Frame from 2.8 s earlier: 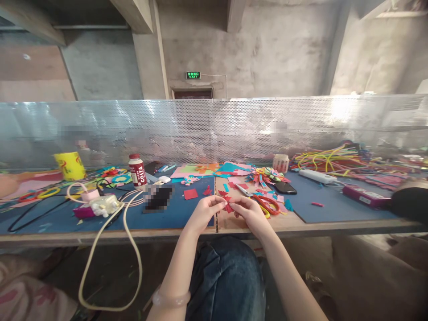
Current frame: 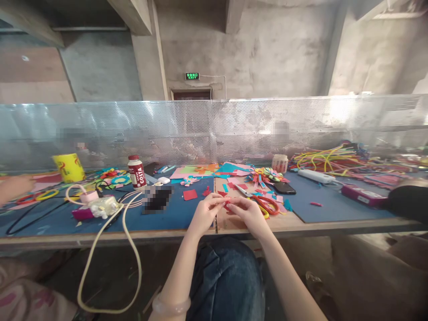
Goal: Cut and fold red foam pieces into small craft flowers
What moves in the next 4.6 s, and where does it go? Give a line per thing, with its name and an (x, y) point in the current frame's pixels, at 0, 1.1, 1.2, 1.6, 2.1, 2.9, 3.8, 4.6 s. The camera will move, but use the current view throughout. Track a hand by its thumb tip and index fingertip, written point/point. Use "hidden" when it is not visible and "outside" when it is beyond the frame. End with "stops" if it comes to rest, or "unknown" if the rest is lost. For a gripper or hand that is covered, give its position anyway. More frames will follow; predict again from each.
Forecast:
red folded foam flower piece: (227, 205) (228, 205) (228, 205) (224, 201) (220, 200) stops
left hand: (224, 203)/(231, 198) (227, 205)/(230, 198) (228, 206)/(230, 199) (225, 203)/(226, 198) (222, 202)/(222, 199) stops

